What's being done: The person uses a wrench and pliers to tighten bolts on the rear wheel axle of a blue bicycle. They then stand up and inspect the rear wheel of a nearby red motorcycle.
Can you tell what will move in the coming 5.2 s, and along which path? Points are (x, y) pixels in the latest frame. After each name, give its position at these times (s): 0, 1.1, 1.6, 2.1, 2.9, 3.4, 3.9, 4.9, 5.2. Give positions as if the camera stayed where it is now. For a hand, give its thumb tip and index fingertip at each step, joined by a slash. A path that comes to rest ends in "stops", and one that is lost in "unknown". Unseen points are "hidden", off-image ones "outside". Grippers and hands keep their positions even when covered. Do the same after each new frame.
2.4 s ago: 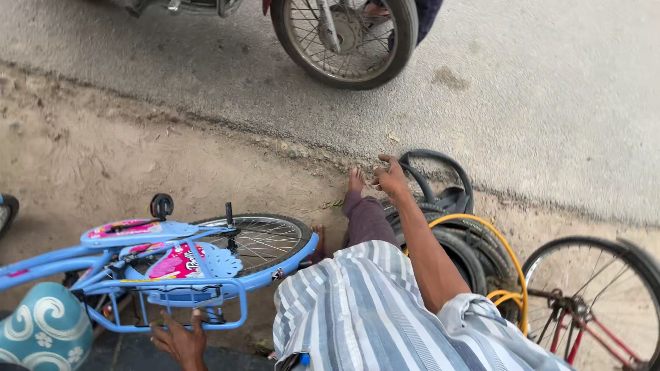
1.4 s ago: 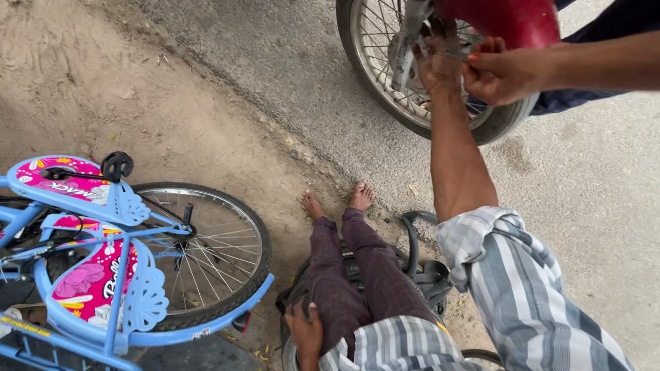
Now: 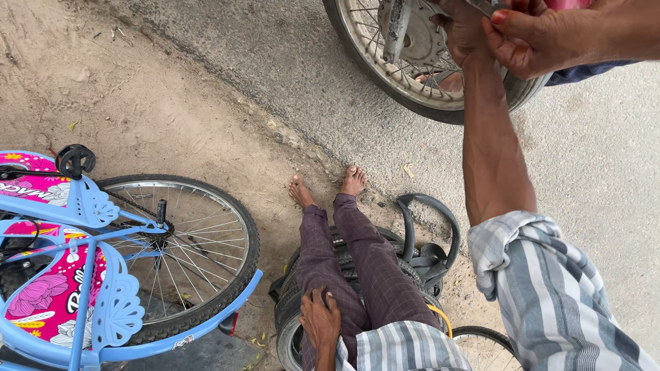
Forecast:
left hand: (329, 295)/(321, 287) (351, 266)/(323, 238) (339, 261)/(311, 237) (337, 264)/(311, 242) (326, 259)/(301, 238) (322, 246)/(300, 226) (317, 252)/(295, 233) (524, 92)/(473, 43) (534, 67)/(477, 38)
right hand: outside outside/(434, 5) unknown

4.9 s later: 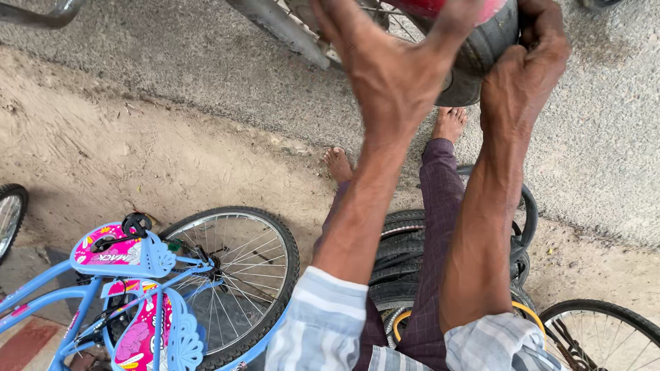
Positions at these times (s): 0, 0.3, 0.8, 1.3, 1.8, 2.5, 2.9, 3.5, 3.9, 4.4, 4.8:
left hand: (463, 25)/outside outside outside/(249, 9) outside outside (458, 67)/(358, 89) (323, 86)/(244, 103) (377, 120)/(369, 98) (378, 105)/(367, 100) (389, 106)/(372, 94) (383, 95)/(368, 89)
right hand: (516, 60)/(502, 11) (515, 72)/(505, 5) (499, 88)/(485, 23) (504, 80)/(490, 21) (500, 52)/outside (480, 112)/(476, 117) (391, 110)/(368, 120) outside outside outside outside

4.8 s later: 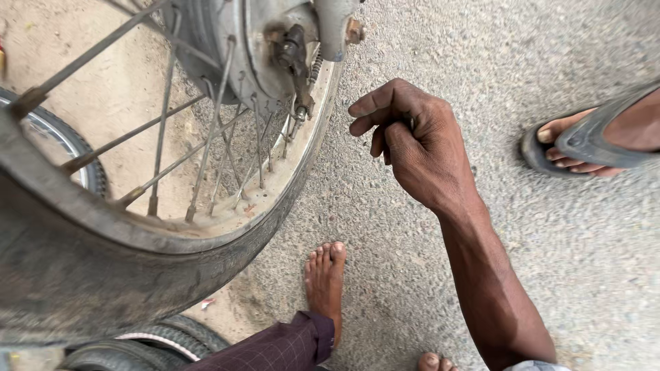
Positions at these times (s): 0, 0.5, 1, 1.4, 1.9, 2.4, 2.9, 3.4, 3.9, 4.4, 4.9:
small metal bracket with two holes: hidden hidden hidden hidden hidden outside outside outside outside outside (485, 88)
left hand: (340, 265)/(329, 246) (323, 251)/(330, 227) (312, 268)/(326, 232) (321, 253)/(325, 228) (322, 263)/(326, 226) (321, 251)/(316, 226) (314, 250)/(306, 228) (312, 254)/(304, 234) (304, 252)/(298, 234) (309, 257)/(299, 239) (306, 267)/(307, 245)
right hand: (404, 131)/(359, 115) (571, 43)/(521, 34) (598, 25)/(561, 16) outside outside outside outside outside outside outside (594, 31)/outside

